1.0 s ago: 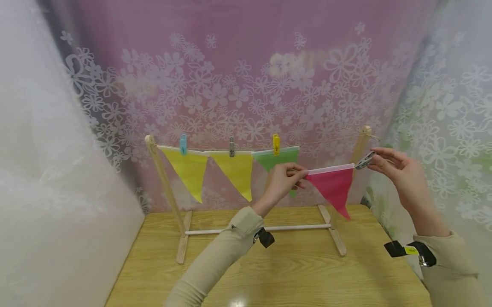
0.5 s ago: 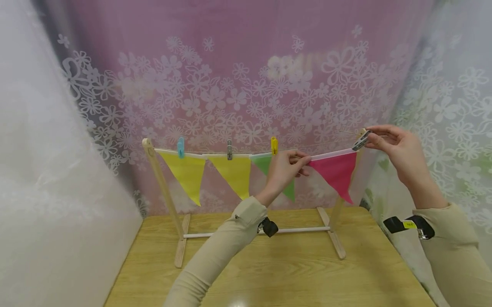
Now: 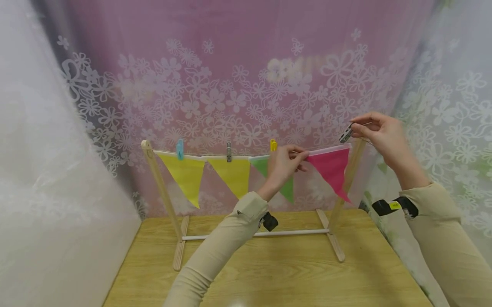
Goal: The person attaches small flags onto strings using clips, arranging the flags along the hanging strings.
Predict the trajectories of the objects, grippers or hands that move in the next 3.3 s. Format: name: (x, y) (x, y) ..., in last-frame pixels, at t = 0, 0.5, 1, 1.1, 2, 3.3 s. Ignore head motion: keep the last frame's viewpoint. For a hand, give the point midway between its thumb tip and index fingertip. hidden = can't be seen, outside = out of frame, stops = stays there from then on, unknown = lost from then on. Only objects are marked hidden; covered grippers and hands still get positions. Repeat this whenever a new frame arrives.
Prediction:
gray clothespin clip: (346, 134) (333, 137) (328, 138) (328, 138) (327, 144) (326, 144)
right hand: (355, 125) (338, 126) (333, 128) (333, 128) (330, 136) (329, 137)

